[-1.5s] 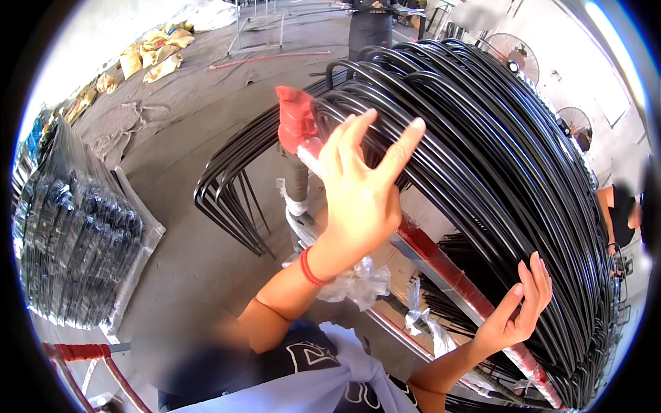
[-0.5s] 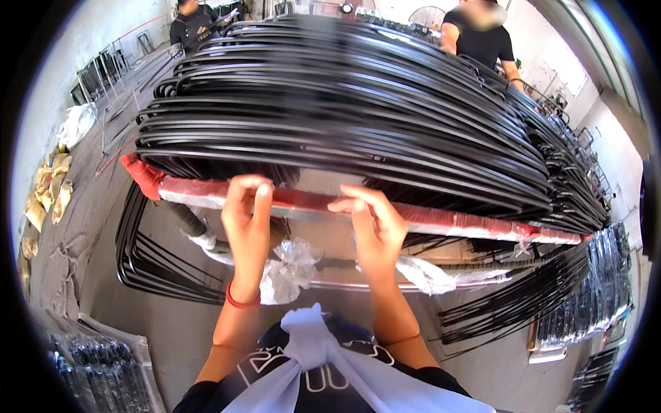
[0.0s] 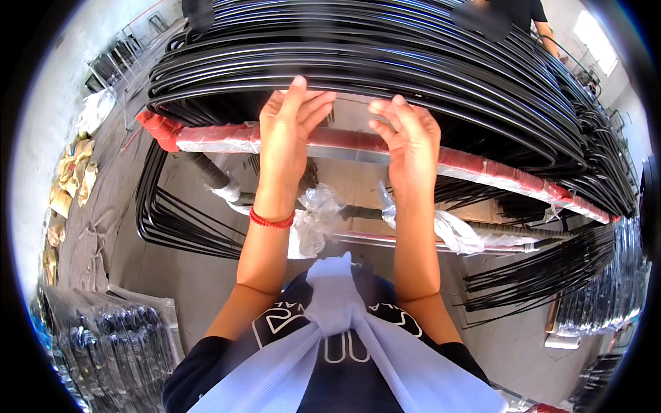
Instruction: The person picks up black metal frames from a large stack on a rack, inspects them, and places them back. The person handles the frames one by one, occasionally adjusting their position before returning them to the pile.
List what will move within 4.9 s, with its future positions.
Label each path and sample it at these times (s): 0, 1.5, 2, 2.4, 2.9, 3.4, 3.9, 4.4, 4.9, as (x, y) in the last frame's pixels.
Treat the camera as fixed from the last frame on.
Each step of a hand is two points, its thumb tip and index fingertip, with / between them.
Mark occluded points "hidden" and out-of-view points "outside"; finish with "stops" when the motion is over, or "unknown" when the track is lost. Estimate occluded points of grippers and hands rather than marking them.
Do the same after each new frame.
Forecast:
left hand: (296, 77)/(307, 92) (267, 76)/(280, 78) (265, 77)/(279, 82) (268, 76)/(282, 81) (271, 77)/(288, 81) (305, 84)/(315, 92) (280, 82)/(296, 90) (220, 150)/(235, 152) (212, 173)/(235, 168)
right hand: (399, 97)/(393, 104) (379, 87)/(365, 98) (361, 88)/(357, 89) (363, 88)/(359, 87) (375, 85)/(368, 94) (401, 96)/(389, 106) (421, 89)/(405, 99) (435, 88)/(417, 97) (441, 94)/(427, 102)

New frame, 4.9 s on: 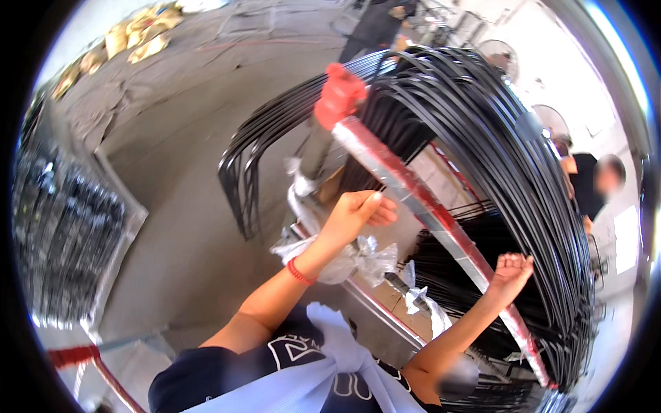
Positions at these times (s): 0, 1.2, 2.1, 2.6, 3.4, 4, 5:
left hand: (380, 194)/(395, 205) (488, 159)/(496, 142) (406, 62)/(411, 61) (414, 67)/(421, 62) (410, 66)/(418, 61) (451, 114)/(459, 106) (499, 299)/(511, 294)
right hand: (533, 262)/(522, 260) (532, 267)/(521, 267) (494, 172)/(473, 176) (473, 133)/(481, 116) (463, 137)/(472, 115) (449, 142)/(463, 119) outside/(437, 412)

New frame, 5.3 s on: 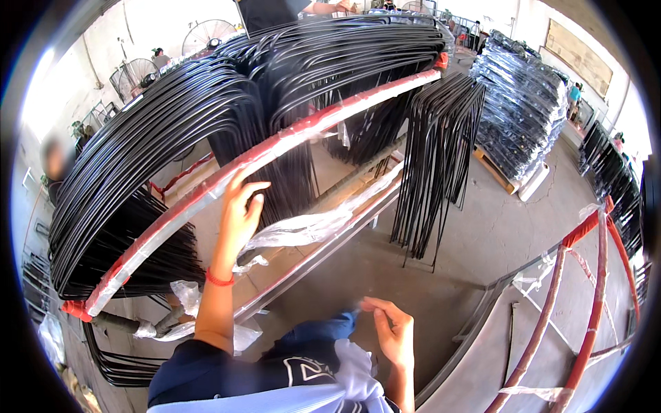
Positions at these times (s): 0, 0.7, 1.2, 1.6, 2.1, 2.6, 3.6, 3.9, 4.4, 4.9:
black U-shaped metal frame: hidden hidden hidden hidden hidden hidden (414, 14) (444, 23) (423, 29) (454, 30)
left hand: (261, 196)/(266, 186) (453, 132)/(455, 120) (445, 127)/(445, 109) (446, 129)/(441, 111) (482, 92)/(478, 83) (471, 81)/(466, 76) (434, 33)/(424, 33) (447, 30)/(444, 31) (452, 31)/(448, 33) (487, 43)/(483, 42)
right hand: (376, 311)/(368, 299) (503, 185)/(500, 167) (532, 161)/(528, 150) (540, 149)/(536, 141) (532, 110)/(528, 104) (503, 76)/(500, 72) (430, 44)/(422, 40) (439, 44)/(434, 48) (389, 25)/(390, 29) (420, 20)/(420, 20)

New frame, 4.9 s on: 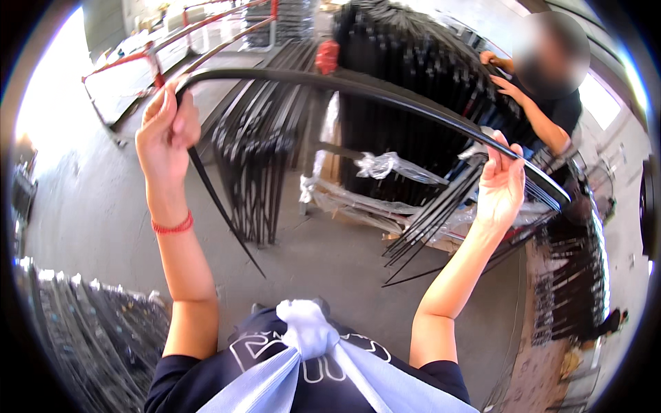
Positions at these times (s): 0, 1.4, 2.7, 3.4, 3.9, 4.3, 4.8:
black U-shaped metal frame: (372, 92) (205, 129) (249, 106) (271, 111) (272, 104) (272, 104) hidden
left hand: (164, 95)/(193, 83) (170, 65)/(179, 64) (268, 67)/(268, 71) (284, 84)/(287, 87) (261, 99)/(268, 80) (240, 115)/(251, 98) (358, 151)/(395, 123)
right hand: (524, 166)/(512, 145) (237, 170)/(235, 181) (209, 136)/(206, 131) (249, 154)/(245, 141) (214, 124)/(219, 119) (208, 155)/(216, 147) (347, 315)/(356, 293)

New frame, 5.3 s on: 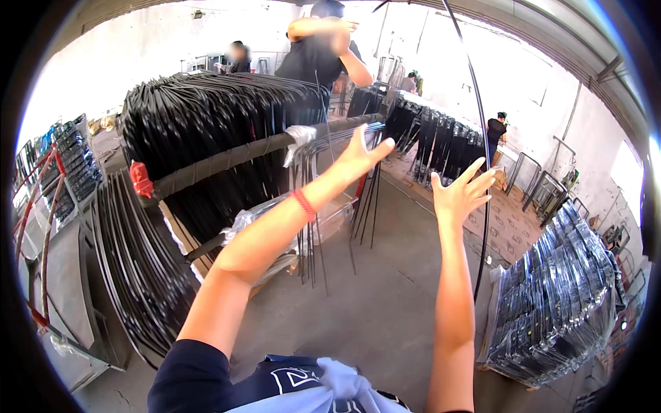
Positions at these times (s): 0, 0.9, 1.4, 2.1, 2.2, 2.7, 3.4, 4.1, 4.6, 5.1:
black U-shaped metal frame: (470, 67) (458, 102) (405, 161) (405, 211) (427, 230) (273, 379) (100, 381) (63, 313) (57, 296) (89, 286)
left hand: (393, 141)/(366, 124) (436, 81)/(444, 82) (395, 134)/(397, 144) (396, 212)/(389, 227) (407, 245)/(398, 261) outside unknown
right hand: (438, 176)/(484, 161) (463, 248)/(455, 260) (405, 290)/(401, 291) (359, 252)/(343, 257) (390, 213)/(358, 214) (403, 228)/(382, 267) (214, 389)/(206, 387) (130, 351)/(137, 345) (62, 356)/(71, 351) (97, 338)/(103, 336)

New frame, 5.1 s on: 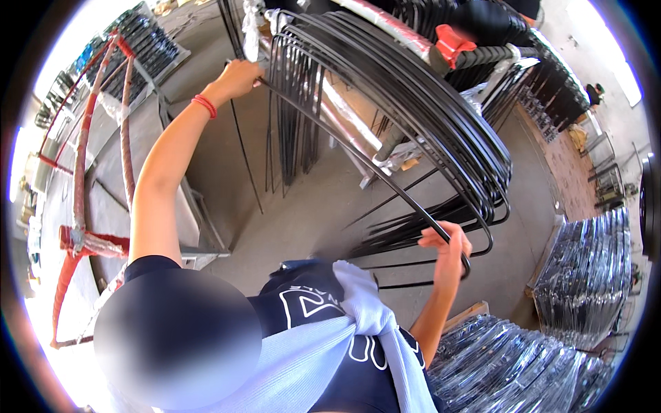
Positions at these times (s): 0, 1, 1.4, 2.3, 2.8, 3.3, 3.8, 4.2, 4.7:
black U-shaped metal frame: (356, 153) (372, 113) (368, 116) (402, 138) (402, 138) (402, 138) (402, 138) (382, 133) (387, 141)
left hand: (254, 81)/(255, 80) (310, 79)/(317, 63) (336, 128)/(342, 107) (163, 348)/(77, 334) (263, 177)/(242, 125) (424, 232)/(434, 223) (465, 247)/(463, 224) (484, 238)/(487, 218) (475, 238)/(469, 226)
right hand: (460, 233)/(437, 226) (475, 200)/(449, 195) (467, 198)/(445, 190) unknown

